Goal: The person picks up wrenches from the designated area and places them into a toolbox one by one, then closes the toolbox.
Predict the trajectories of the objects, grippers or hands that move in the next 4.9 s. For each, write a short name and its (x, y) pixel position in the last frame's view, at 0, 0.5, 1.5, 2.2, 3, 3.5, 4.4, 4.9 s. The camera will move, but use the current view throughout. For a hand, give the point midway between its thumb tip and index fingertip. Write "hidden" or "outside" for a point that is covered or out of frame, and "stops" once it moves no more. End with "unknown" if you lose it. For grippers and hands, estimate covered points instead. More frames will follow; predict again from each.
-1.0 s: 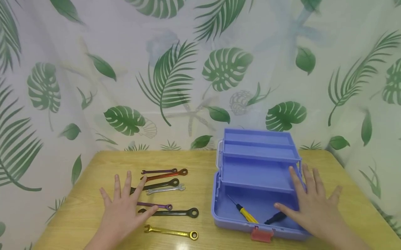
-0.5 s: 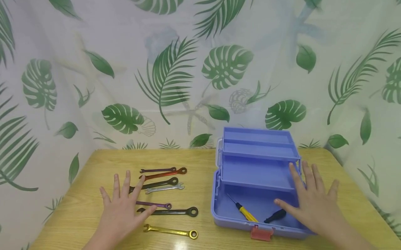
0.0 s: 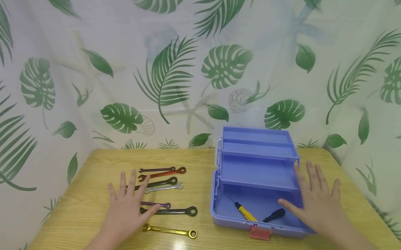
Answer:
left hand: (165, 184) (182, 184) (218, 184) (227, 186) (226, 189) (226, 191) (225, 191) (217, 189)
right hand: (285, 177) (292, 181) (296, 188) (295, 188) (292, 183) stops

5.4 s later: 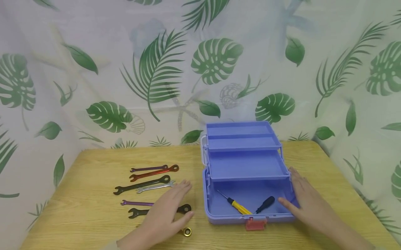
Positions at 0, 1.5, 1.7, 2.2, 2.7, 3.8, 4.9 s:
gold wrench: (180, 231) (180, 231) (180, 231) (180, 231) (163, 229) (166, 227) (170, 211)
left hand: (200, 191) (178, 209) (178, 214) (178, 221) (177, 220) (177, 222) (181, 209)

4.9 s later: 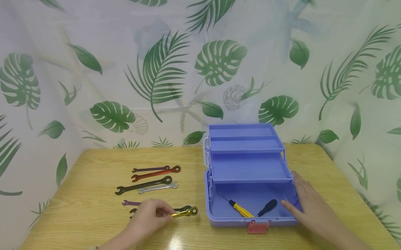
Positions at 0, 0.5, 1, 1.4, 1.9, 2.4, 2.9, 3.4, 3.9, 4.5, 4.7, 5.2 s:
gold wrench: (174, 215) (180, 199) (196, 182) (207, 172) (226, 168) (239, 169) (243, 174) stops
left hand: (183, 210) (188, 195) (201, 179) (212, 170) (228, 164) (241, 165) (246, 169) (245, 170) (245, 170) (246, 167) (245, 167) (241, 167)

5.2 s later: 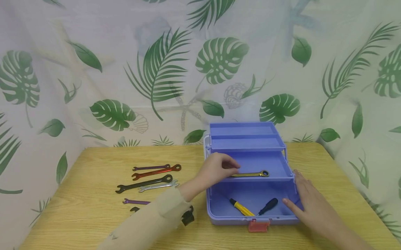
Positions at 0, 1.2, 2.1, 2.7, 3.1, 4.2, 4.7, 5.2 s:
large black wrench: (135, 209) (135, 209) (135, 209) (135, 209) (135, 209) (135, 209) (165, 209) (166, 210)
left hand: (242, 166) (209, 162) (191, 178) (185, 188) (185, 198) (185, 203) stops

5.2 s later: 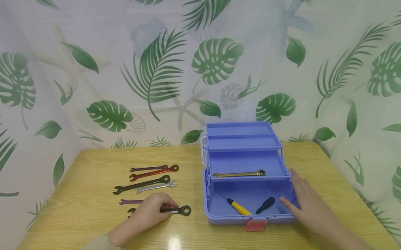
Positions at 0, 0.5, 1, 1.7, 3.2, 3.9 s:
large black wrench: (163, 210) (162, 212) (163, 215) (162, 214) (189, 176) (215, 161)
left hand: (183, 205) (184, 207) (184, 209) (184, 206) (208, 171) (231, 157)

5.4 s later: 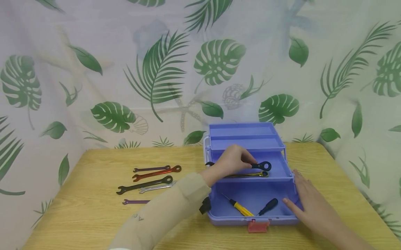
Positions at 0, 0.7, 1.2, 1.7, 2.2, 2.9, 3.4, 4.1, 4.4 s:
left hand: (256, 161) (245, 165) (252, 164) (254, 164) (251, 159) (226, 150) (206, 152) (185, 165) (180, 174)

